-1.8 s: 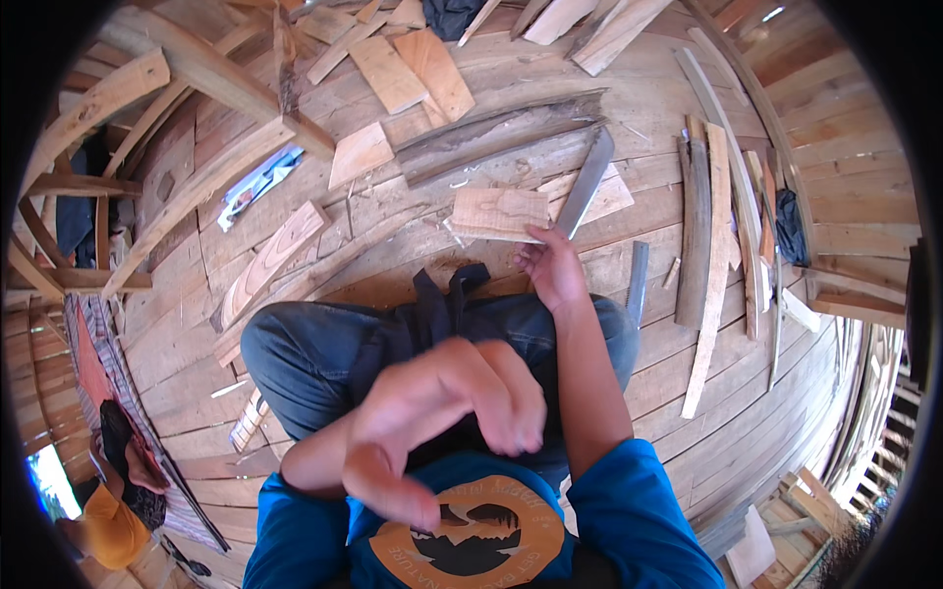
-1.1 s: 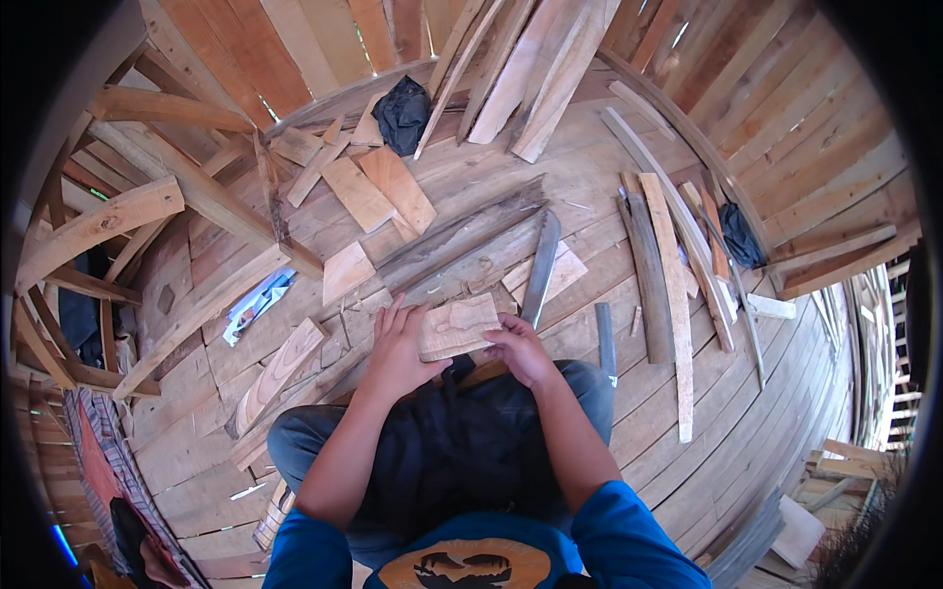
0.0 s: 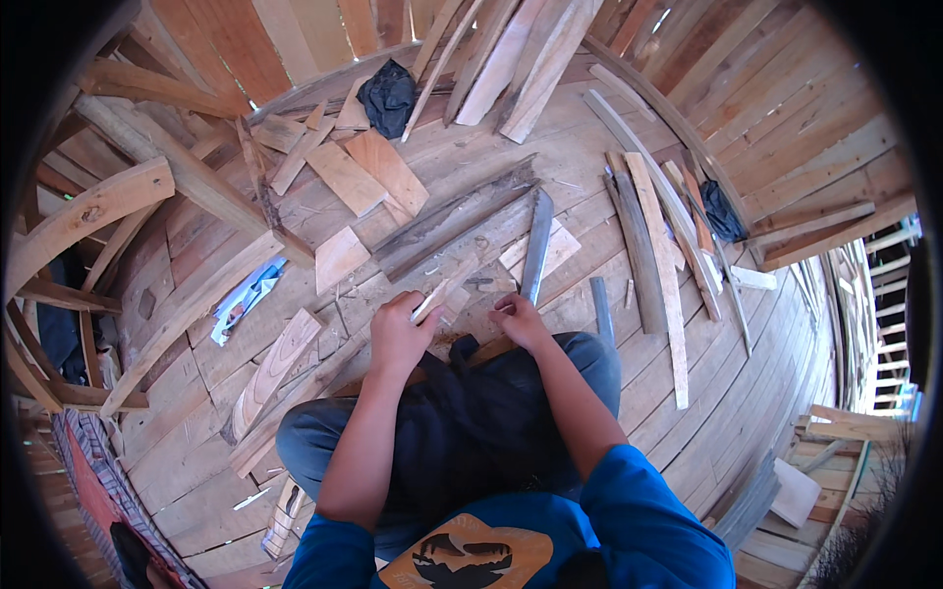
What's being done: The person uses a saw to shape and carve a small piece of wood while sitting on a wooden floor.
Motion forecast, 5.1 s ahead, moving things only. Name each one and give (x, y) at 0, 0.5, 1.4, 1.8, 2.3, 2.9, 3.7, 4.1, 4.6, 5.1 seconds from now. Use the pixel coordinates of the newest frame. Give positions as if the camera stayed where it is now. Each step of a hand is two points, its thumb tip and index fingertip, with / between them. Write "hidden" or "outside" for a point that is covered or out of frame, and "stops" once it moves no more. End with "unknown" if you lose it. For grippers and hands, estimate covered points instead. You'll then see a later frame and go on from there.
small rectangular wood piece: (430, 302) (437, 307) (597, 387) (594, 398) (594, 402) (595, 403) (579, 408) (574, 411) (573, 366) (581, 393)
hand saw with long wooden handle: (601, 314) (601, 314) (645, 392) (624, 436) (628, 433) (635, 433) (639, 408) (634, 410) (651, 399) (620, 415)
left hand: (440, 309)/(423, 308) (442, 314)/(431, 303) (589, 411)/(593, 395) (585, 429)/(593, 407) (574, 430)/(598, 409) (570, 425)/(593, 409) (550, 437)/(572, 424) (566, 433)/(554, 396) (570, 383)/(557, 372) (581, 395)/(580, 383)
right hand: (490, 313)/(498, 307) (625, 337)/(634, 332) (637, 441)/(639, 430) (622, 477)/(628, 463) (635, 470)/(642, 464) (642, 465)/(649, 461) (638, 446)/(645, 445) (629, 445)/(632, 452) (637, 440)/(629, 446) (619, 460)/(616, 456)

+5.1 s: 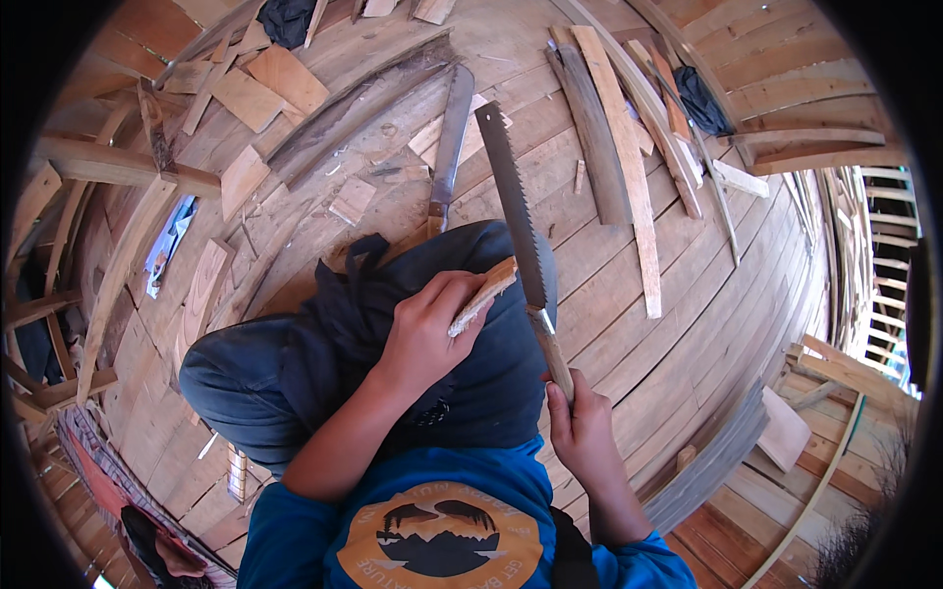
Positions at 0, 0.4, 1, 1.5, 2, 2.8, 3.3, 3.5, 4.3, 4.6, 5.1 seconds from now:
small rectangular wood piece: (485, 296) (479, 299) (479, 301) (481, 297) (482, 299) (490, 324) (478, 329) (476, 330) (471, 328) stops
hand saw with long wooden handle: (542, 327) (537, 330) (530, 315) (535, 303) (543, 309) (567, 329) (539, 349) (544, 341) (535, 338) (526, 337) (519, 342)
left hand: (486, 298)/(483, 282) (482, 302)/(478, 287) (483, 303)/(476, 290) (484, 301)/(477, 289) (483, 303)/(476, 291) (476, 344)/(489, 316) (457, 347)/(470, 320) (456, 346)/(466, 319) (456, 342)/(457, 321) (451, 337)/(453, 317) (441, 333)/(445, 312)
right hand: (550, 387)/(549, 380) (544, 384)/(550, 375) (544, 374)/(550, 366) (565, 357)/(574, 341) (562, 359)/(557, 371) (591, 358)/(579, 380) (570, 374)/(576, 381) (565, 370)/(578, 376) (564, 356)/(579, 369) (559, 357)/(574, 368) (556, 355)/(579, 369)

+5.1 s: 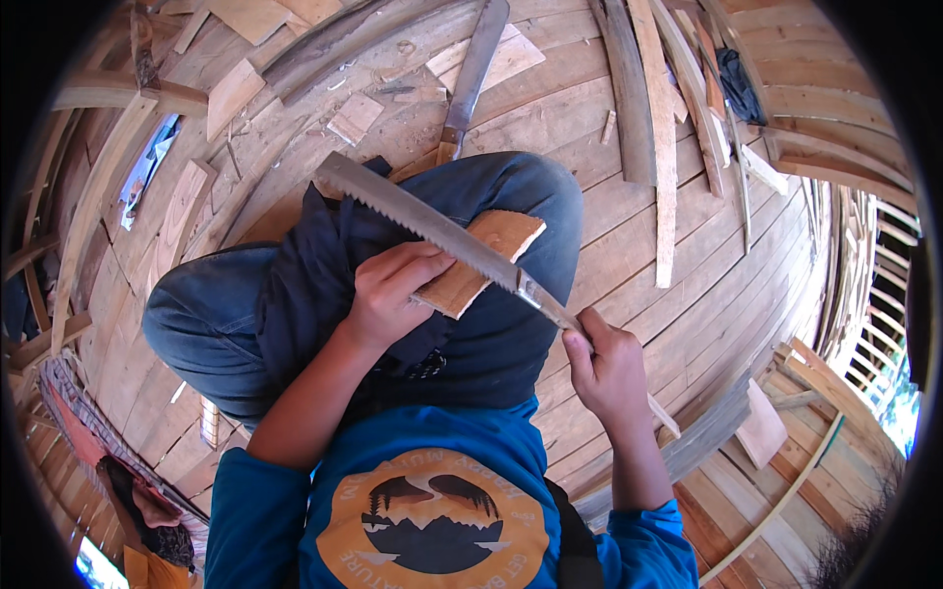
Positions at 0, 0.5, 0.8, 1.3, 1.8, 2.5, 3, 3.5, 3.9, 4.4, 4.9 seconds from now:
small rectangular wood piece: (477, 267) (477, 262) (483, 269) (524, 269) (486, 263) (504, 265) (517, 276) (518, 275) (507, 272) (498, 267) (490, 274)
hand saw with long wooden handle: (532, 293) (561, 267) (587, 240) (650, 189) (639, 222) (552, 309) (569, 309) (580, 283) (558, 300) (533, 305) (525, 307)
left hand: (444, 274)/(454, 249) (443, 278)/(449, 254) (457, 285)/(458, 260) (423, 278)/(427, 192) (473, 290)/(457, 287) (495, 303)/(483, 288) (516, 323)/(499, 296) (497, 312)/(496, 285) (473, 302)/(479, 287) (461, 312)/(470, 288) (456, 313)/(463, 289)
right hand: (574, 313)/(593, 331) (591, 307)/(613, 326) (590, 286)/(575, 312) (574, 268)/(586, 242) (621, 284)/(594, 272) (557, 359)/(567, 327) (583, 359)/(594, 334) (598, 339)/(607, 317) (581, 340)/(586, 318) (572, 344)/(576, 319) (567, 348)/(569, 320)

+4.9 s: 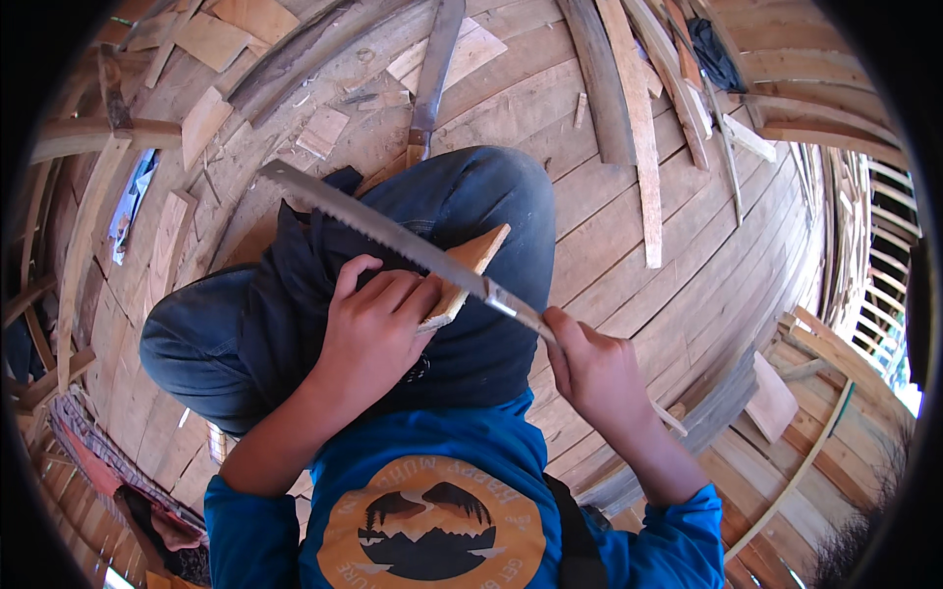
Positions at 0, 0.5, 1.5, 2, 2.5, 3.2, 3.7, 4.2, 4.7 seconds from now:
small rectangular wood piece: (463, 272) (463, 270) (459, 273) (457, 270) (451, 263) (443, 256) stops
hand saw with long wooden handle: (502, 302) (506, 310) (528, 281) (523, 282) (511, 279) (505, 255) (486, 263) (492, 245) (486, 257)
left hand: (433, 315)/(436, 291) (431, 316)/(436, 289) (433, 314)/(435, 286) (435, 304)/(436, 281) (436, 291)/(424, 278) (443, 292)/(425, 283) (438, 291)/(424, 282) stops
right hand: (550, 340)/(548, 312) (553, 352)/(548, 321) (563, 329)/(564, 301) (564, 325)/(565, 301) (547, 320)/(547, 293) (525, 316)/(529, 295) (523, 315)/(522, 290) (520, 313)/(521, 289) (528, 317)/(525, 290)

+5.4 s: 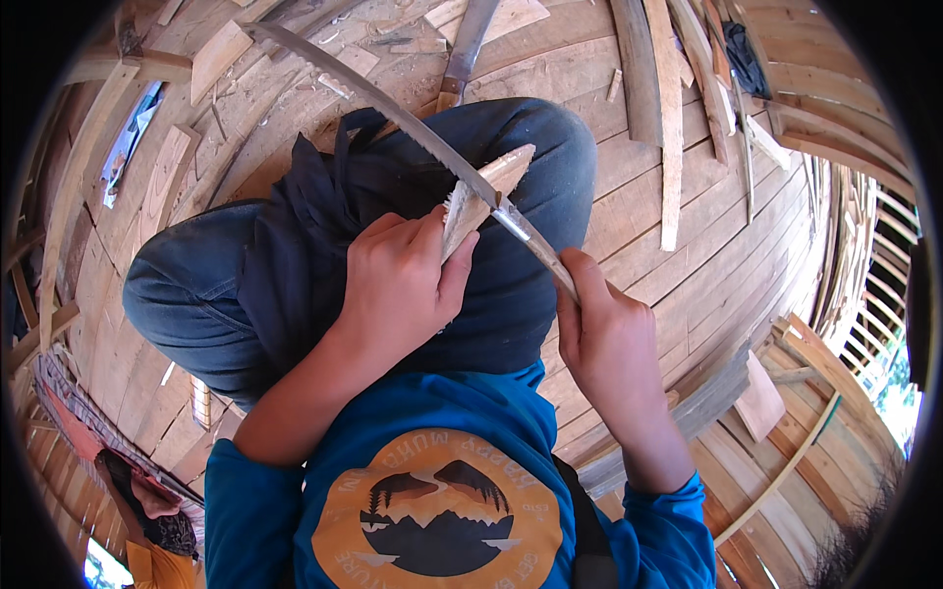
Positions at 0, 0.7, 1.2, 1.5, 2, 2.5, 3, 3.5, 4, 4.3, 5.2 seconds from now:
small rectangular wood piece: (480, 199) (476, 197) (470, 205) (469, 193) (473, 191) (474, 197) (473, 199) (481, 184) (477, 189) (479, 191) (505, 175)
hand saw with long wooden handle: (513, 221) (521, 209) (511, 220) (530, 188) (536, 186) (539, 194) (538, 202) (532, 201) (540, 204) (570, 189) (624, 115)
left hand: (469, 238)/(454, 218) (457, 240)/(444, 217) (456, 240)/(443, 221) (457, 238)/(444, 214) (457, 242)/(442, 216) (451, 236)/(438, 219) (453, 232)/(439, 222) (458, 226)/(443, 220) (458, 230)/(442, 227) (456, 230)/(440, 227) (413, 184)/(448, 160)
right hand: (567, 280)/(570, 252) (574, 268)/(578, 253) (561, 277)/(567, 261) (568, 260)/(572, 242) (570, 256)/(569, 232) (580, 269)/(581, 245) (581, 271)/(584, 250) (582, 258)/(586, 239) (592, 268)/(594, 244) (599, 255)/(602, 243) (612, 172)/(583, 169)

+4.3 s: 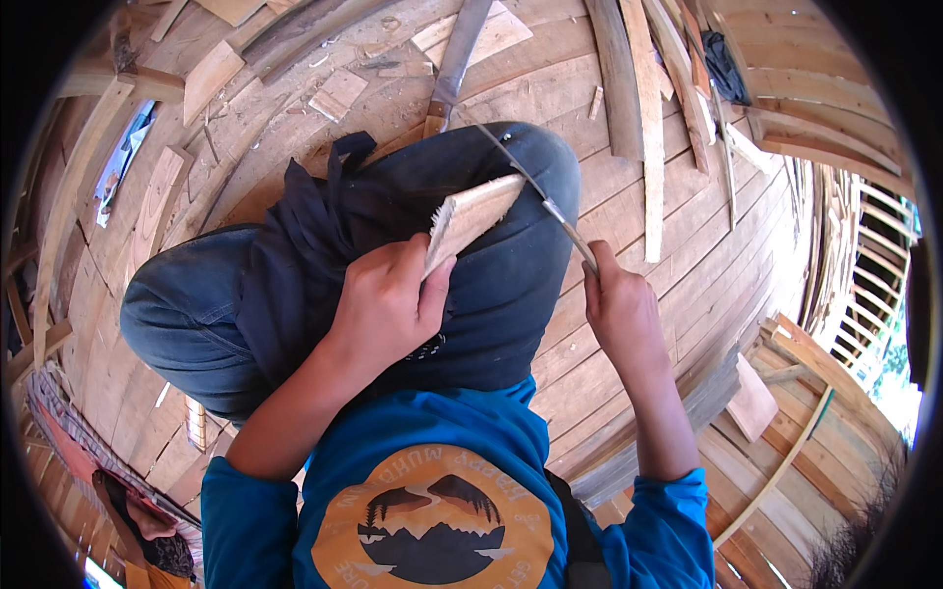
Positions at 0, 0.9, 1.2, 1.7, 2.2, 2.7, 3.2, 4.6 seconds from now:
small rectangular wood piece: (470, 219) (496, 206) (489, 175) (442, 127) (393, 71) (368, 67) (331, 74) (259, 105)
hand saw with long wooden handle: (556, 214) (606, 143) (601, 117) (550, 68) (549, 83) (546, 83) (545, 80) (554, 76)
left hand: (449, 257)/(434, 254) (410, 214)/(443, 192) (408, 167)/(456, 142) (362, 127)/(386, 132) (362, 100)/(357, 94) (342, 88)/(336, 86) (337, 74)/(329, 75) (251, 127)/(208, 127)
right hand: (584, 276)/(587, 264) (596, 198)/(567, 195) (554, 183)/(562, 190) (505, 141)/(522, 146) (565, 110)/(523, 125) (569, 107)/(518, 120) (566, 109)/(521, 111) (574, 104)/(538, 110)

